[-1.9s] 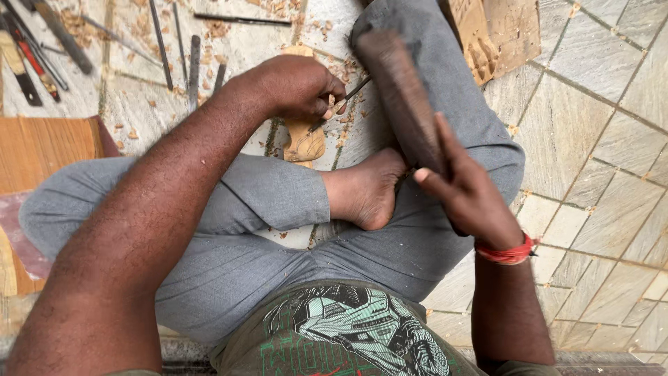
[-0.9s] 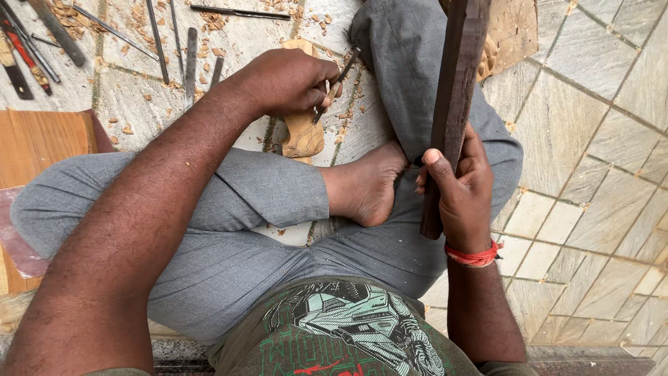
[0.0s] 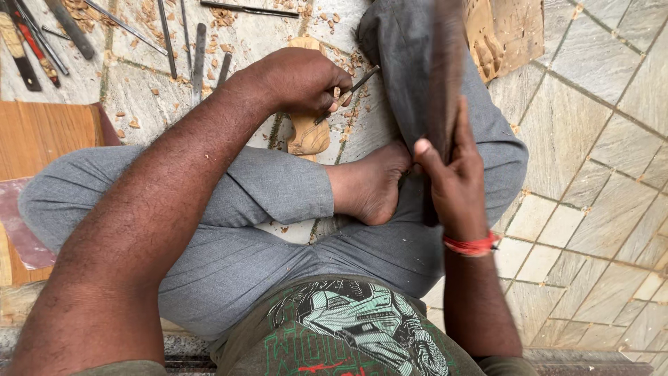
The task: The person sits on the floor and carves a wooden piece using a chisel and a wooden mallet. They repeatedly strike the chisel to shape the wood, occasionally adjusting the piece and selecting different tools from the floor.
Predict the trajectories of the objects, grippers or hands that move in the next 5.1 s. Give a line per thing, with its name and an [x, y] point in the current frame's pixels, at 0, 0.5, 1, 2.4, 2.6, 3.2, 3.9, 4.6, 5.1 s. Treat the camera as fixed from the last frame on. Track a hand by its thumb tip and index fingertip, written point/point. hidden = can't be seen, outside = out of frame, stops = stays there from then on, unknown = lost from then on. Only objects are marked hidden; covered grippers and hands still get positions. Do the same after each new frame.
dark wooden mallet: [444, 99] [411, 113] [440, 97] [452, 97] [445, 98] [418, 92] [395, 93] [420, 80] [387, 85]
thin metal chisel with a pale band: [348, 94] [346, 97] [342, 94] [326, 71] [328, 79] [340, 92] [334, 86] [329, 81] [325, 80]
left hand: [335, 108]/[346, 91] [331, 107]/[345, 93] [326, 109]/[340, 93] [323, 92]/[323, 79] [322, 99]/[323, 81] [325, 110]/[336, 88] [319, 101]/[331, 84] [302, 90]/[319, 82] [302, 92]/[313, 83]
right hand: [415, 148]/[458, 99] [402, 159]/[434, 102] [417, 152]/[455, 101] [421, 145]/[465, 87] [415, 147]/[452, 91] [401, 142]/[438, 93] [391, 142]/[420, 82] [401, 121]/[435, 61] [393, 132]/[411, 64]

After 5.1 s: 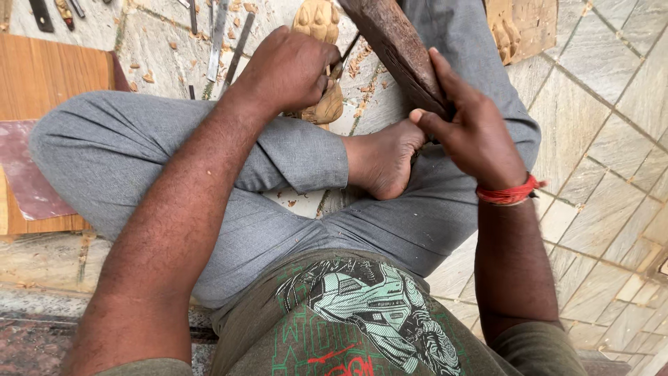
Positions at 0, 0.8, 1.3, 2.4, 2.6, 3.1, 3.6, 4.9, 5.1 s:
dark wooden mallet: [411, 68] [431, 60] [412, 72] [382, 88] [376, 89] [505, 123] [521, 161] [408, 79] [345, 58]
thin metal chisel with a pale band: [341, 61] [333, 53] [326, 61] [315, 68] [315, 75] [340, 58] [361, 43] [308, 53] [318, 56]
carved wooden paw-shaped leg: [318, 65] [318, 65] [318, 65] [318, 65] [318, 65] [318, 65] [385, 55] [357, 80] [357, 80]
left hand: [316, 71]/[329, 62] [317, 79]/[318, 65] [315, 81]/[316, 69] [310, 89]/[305, 78] [314, 93]/[305, 78] [304, 56]/[285, 44] [357, 77]/[344, 51] [321, 54]/[306, 45] [324, 59]/[304, 43]
right hand: [412, 117]/[437, 48] [411, 102]/[447, 24] [401, 120]/[431, 43] [392, 144]/[420, 74] [393, 145]/[414, 81] [476, 168]/[513, 114] [493, 193]/[528, 153] [381, 142]/[442, 61] [370, 73]/[338, 22]

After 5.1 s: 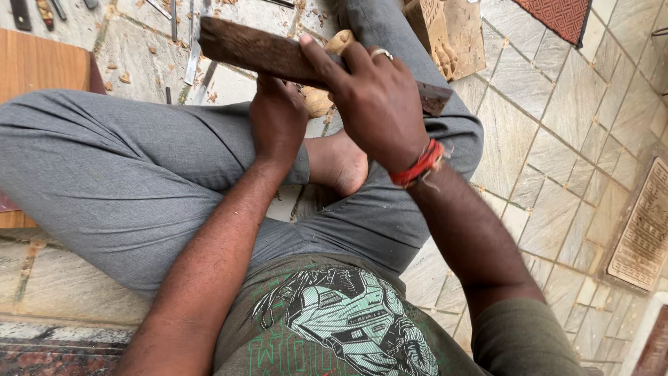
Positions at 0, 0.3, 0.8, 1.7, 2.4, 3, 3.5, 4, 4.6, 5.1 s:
dark wooden mallet: [313, 65] [327, 58] [313, 35] [357, 41] [354, 68] [403, 73] [369, 78] [294, 68] [309, 71] [312, 50]
thin metal chisel with a pale band: [287, 78] [299, 83] [285, 66] [295, 62] [305, 76] [262, 69] [271, 78] hidden hidden [286, 79]
left hand: [292, 81]/[274, 67] [294, 76]/[282, 68] [298, 76]/[287, 65] [306, 74]/[298, 63] [309, 81]/[300, 67] [275, 73]/[263, 63] [283, 79]/[272, 73] [285, 87]/[273, 73] [292, 89]/[282, 79] [292, 82]/[276, 71]
right hand: [334, 81]/[306, 32] [336, 75]/[308, 18] [336, 66]/[316, 8] [362, 81]/[365, 8] [375, 103]/[378, 38] [386, 131]/[423, 80] [363, 133]/[396, 71] [329, 115]/[333, 60] [328, 91]/[302, 51] [333, 68]/[309, 20]

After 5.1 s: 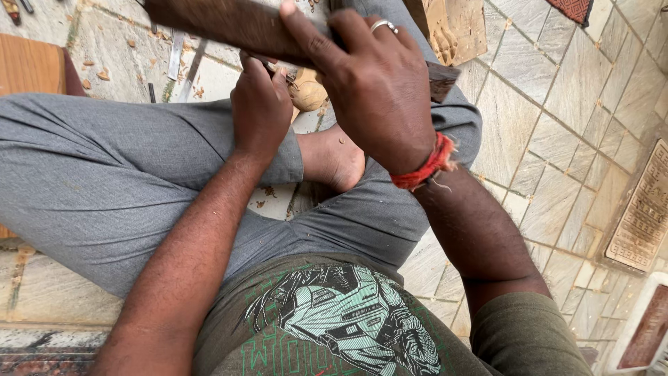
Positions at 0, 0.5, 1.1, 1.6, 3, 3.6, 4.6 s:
dark wooden mallet: [297, 40] [319, 48] [332, 43] [332, 45] [491, 143] [500, 136] [484, 138]
thin metal chisel with a pale band: [276, 71] [278, 74] [279, 64] [285, 63] outside hidden [185, 25]
carved wooden paw-shaped leg: [314, 73] [314, 73] [314, 73] [314, 73] [314, 73] [314, 73] [318, 58]
left hand: [281, 74]/[264, 63] [284, 72]/[265, 56] [286, 68]/[272, 50] [286, 75]/[281, 55] [137, 17]/[130, 18] [142, 18]/[129, 10] [314, 116]/[287, 92]
right hand: [321, 58]/[291, 8] [333, 60]/[292, 8] [341, 70]/[320, 3] [351, 73]/[349, 5] [467, 155]/[475, 146] [462, 154]/[475, 154] [458, 155]/[484, 145]

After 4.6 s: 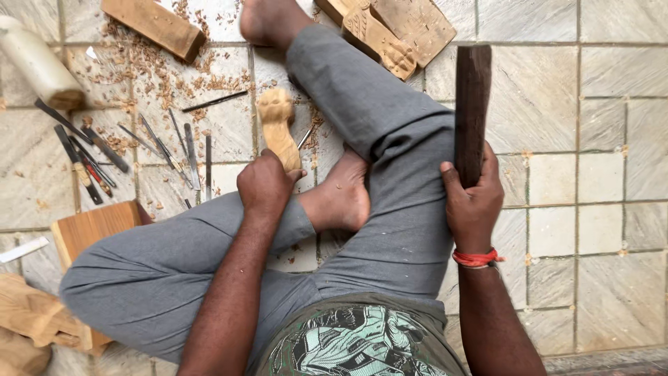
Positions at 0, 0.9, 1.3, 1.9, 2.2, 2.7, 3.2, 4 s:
dark wooden mallet: [471, 131] [486, 133] [482, 136] [458, 150] [424, 140] [390, 120] [350, 136] [366, 113]
thin metal chisel with a pale band: [175, 165] [172, 158] [170, 154] [285, 117] [294, 120] [298, 130] [294, 132] [289, 130]
carved wooden paw-shaped leg: [278, 132] [260, 140] stops
left hand: [305, 173]/[273, 165] [176, 160]/[163, 174] [183, 149]/[180, 148] [290, 135]/[293, 128] [296, 139]/[303, 132] [299, 145]/[309, 138] [297, 147]/[307, 138] [295, 146]/[301, 140]
right hand: [446, 162]/[476, 138] [454, 166]/[483, 149] [447, 168]/[478, 149] [432, 188]/[450, 161] [411, 184]/[431, 149] [370, 178]/[396, 130] [358, 182]/[372, 127] [365, 165]/[381, 114]

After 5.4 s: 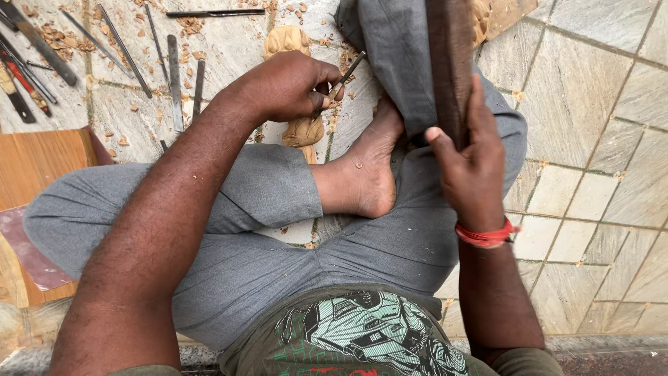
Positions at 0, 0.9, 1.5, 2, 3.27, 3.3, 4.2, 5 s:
dark wooden mallet: [452, 78] [434, 79] [409, 80] [374, 86] [453, 99] [467, 97] [500, 130] [511, 132]
thin metal chisel with a pale band: [339, 85] [329, 91] [328, 88] [322, 97] [272, 102] [266, 99] [342, 86] [312, 75]
left hand: [321, 105]/[335, 88] [311, 102]/[323, 94] [308, 106]/[319, 96] [302, 108]/[317, 99] [289, 115]/[288, 105] [288, 116]/[287, 105] [336, 100]/[340, 91] [313, 97]/[315, 85]
right hand: [428, 139]/[464, 76] [423, 140]/[455, 77] [414, 142]/[435, 72] [406, 152]/[419, 82] [451, 166]/[481, 104] [459, 168]/[487, 111] [483, 175]/[491, 151] [504, 176]/[489, 159]

